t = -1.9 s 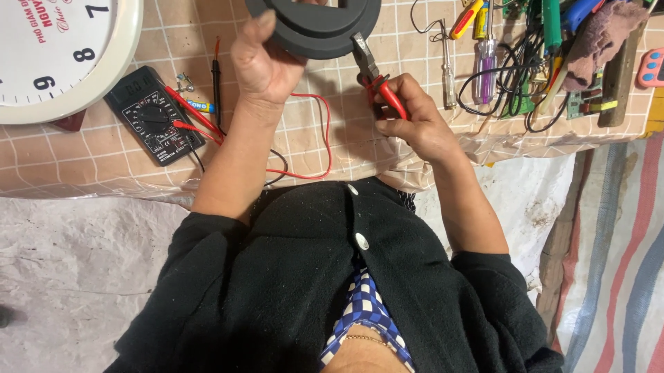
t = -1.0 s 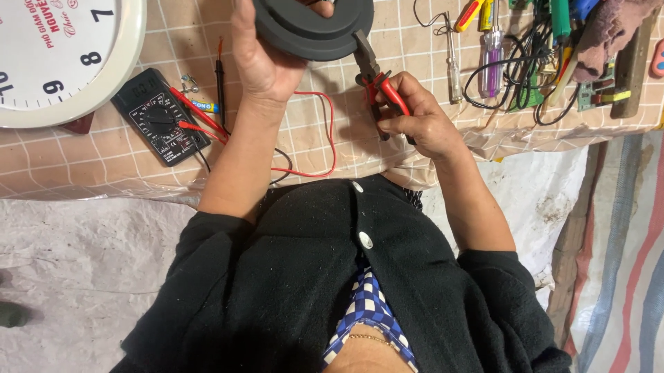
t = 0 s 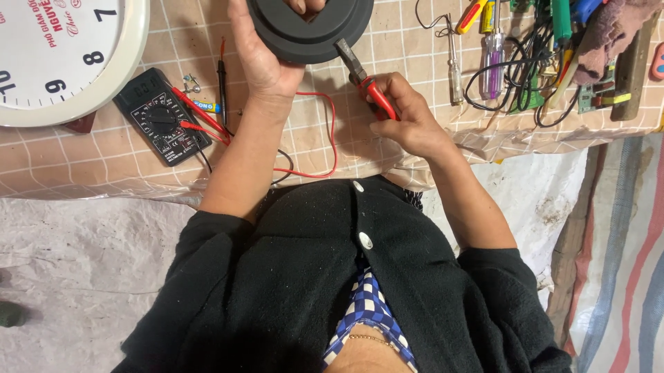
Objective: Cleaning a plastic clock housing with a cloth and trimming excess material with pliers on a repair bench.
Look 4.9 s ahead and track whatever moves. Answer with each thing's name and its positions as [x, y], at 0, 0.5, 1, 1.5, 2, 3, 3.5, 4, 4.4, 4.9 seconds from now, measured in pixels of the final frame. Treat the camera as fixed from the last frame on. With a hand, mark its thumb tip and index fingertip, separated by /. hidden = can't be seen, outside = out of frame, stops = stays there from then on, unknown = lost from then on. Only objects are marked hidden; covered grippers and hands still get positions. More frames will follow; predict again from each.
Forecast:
round black plastic clock housing: [310, 23] [313, 22] [311, 20] [311, 14] [298, 11] [310, 10] [308, 8] outside outside outside
red-handled pliers: [368, 85] [379, 76] [377, 79] [378, 78] [388, 81] [389, 77] [387, 77] [382, 67] [379, 75] [384, 73]
left hand: outside/[291, 7] outside outside outside outside outside outside [240, 5]/outside [280, 2]/outside outside
right hand: [374, 129]/[377, 103] [382, 123]/[387, 97] [380, 123]/[385, 99] [383, 128]/[389, 93] [398, 129]/[403, 96] [394, 118]/[398, 92] [389, 118]/[394, 93] [374, 111]/[387, 85] [371, 118]/[382, 92] [383, 119]/[393, 89]

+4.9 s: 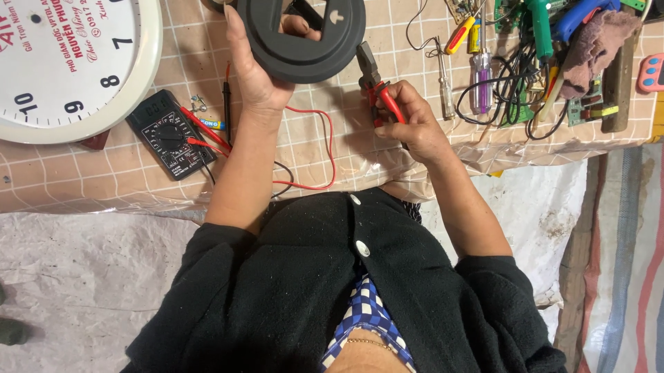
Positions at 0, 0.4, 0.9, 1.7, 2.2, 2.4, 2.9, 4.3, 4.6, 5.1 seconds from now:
round black plastic clock housing: [301, 24] [306, 27] [305, 26] [307, 15] [309, 26] [314, 30] [310, 19] [298, 14] [324, 28] [353, 38]
red-handled pliers: [379, 90] [379, 90] [381, 90] [379, 80] [388, 82] [394, 81] [388, 73] [421, 52] [410, 40] [418, 25]
left hand: [229, 15]/[295, 23] [229, 14]/[295, 28] [232, 11]/[292, 25] [260, 30]/outside [235, 11]/[290, 6] [238, 9]/[288, 5] [244, 26]/outside [243, 26]/outside [263, 26]/[299, 9] [283, 25]/[345, 37]
right hand: [379, 133]/[387, 105] [380, 131]/[386, 108] [382, 129]/[386, 106] [374, 123]/[381, 99] [392, 127]/[393, 99] [396, 124]/[398, 98] [388, 116]/[395, 91] [394, 94]/[419, 66] [385, 60]/[410, 47] [401, 40]/[418, 27]

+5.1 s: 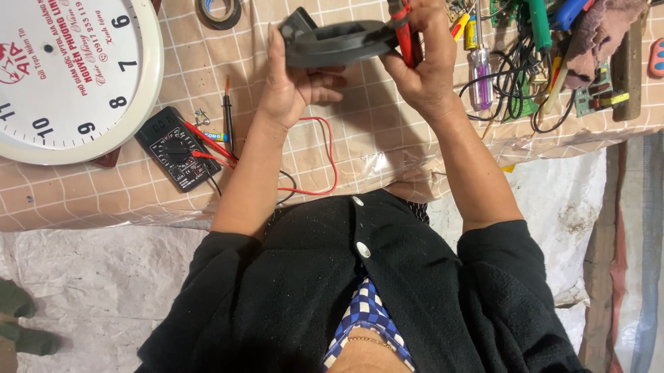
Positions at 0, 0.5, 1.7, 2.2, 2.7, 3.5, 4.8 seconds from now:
round black plastic clock housing: [340, 44] [361, 15] [339, 49] [345, 75] [339, 70] [343, 80] [327, 71]
red-handled pliers: [403, 26] [432, 16] [408, 23] [408, 22] [409, 26] [407, 32] [398, 31]
left hand: [271, 36]/[334, 43] [312, 42]/[327, 44] [324, 51]/[316, 29] [334, 75]/[331, 39] [324, 72]/[328, 47] [324, 78]/[334, 53] [306, 66]/[317, 45]
right hand: [387, 41]/[402, 28] [407, 26]/outside [386, 56]/[405, 35] [380, 45]/[406, 32] [391, 44]/[407, 35] [386, 67]/[408, 42] [377, 64]/[399, 40]

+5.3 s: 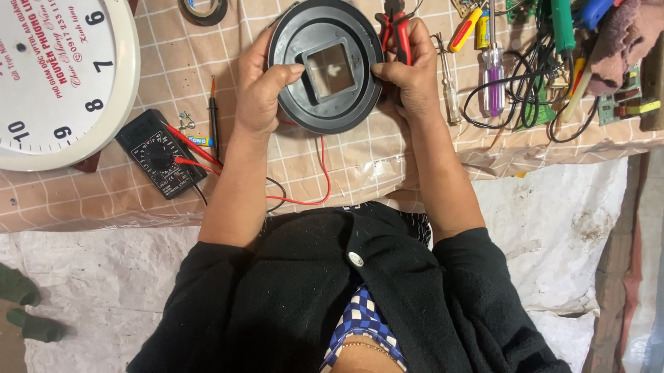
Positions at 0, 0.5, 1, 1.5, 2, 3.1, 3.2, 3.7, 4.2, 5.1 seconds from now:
round black plastic clock housing: [325, 67] [329, 87] [315, 85] [320, 60] [336, 46] [342, 47] [342, 47] [338, 45] [335, 47] [336, 57]
red-handled pliers: [396, 31] [399, 33] [377, 39] [395, 35] [416, 30] [419, 34] [420, 35] [419, 35] [417, 36] [409, 40]
left hand: [299, 68]/[300, 27] [300, 66]/[321, 43] [280, 63]/[301, 35] [254, 36]/[268, 17] [269, 40]/[268, 14] [275, 53]/[289, 18] [276, 54]/[288, 18] [270, 41]/[291, 24] [266, 34]/[283, 22] [272, 52]/[280, 8]
right hand: [372, 69]/[398, 49] [370, 67]/[399, 46] [362, 76]/[382, 52] [371, 76]/[398, 52] [386, 65]/[409, 36] [384, 67]/[416, 46] [384, 68]/[416, 45] [384, 70]/[413, 42] [384, 70]/[410, 39] [390, 75]/[400, 25]

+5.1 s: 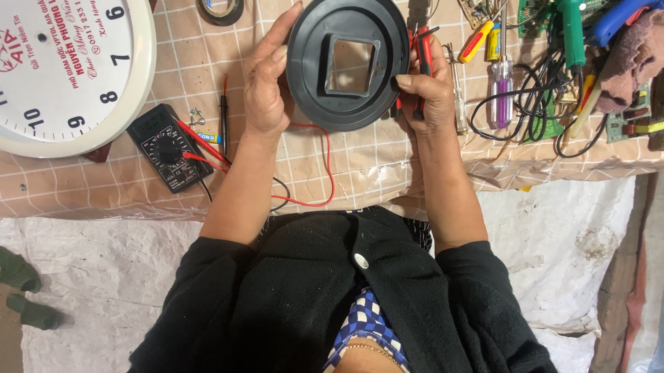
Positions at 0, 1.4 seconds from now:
round black plastic clock housing: [348, 62] [360, 33]
red-handled pliers: [420, 50] [409, 68]
left hand: [285, 54]/[295, 12] [281, 43]/[292, 41]
right hand: [400, 83]/[412, 35] [404, 58]/[403, 41]

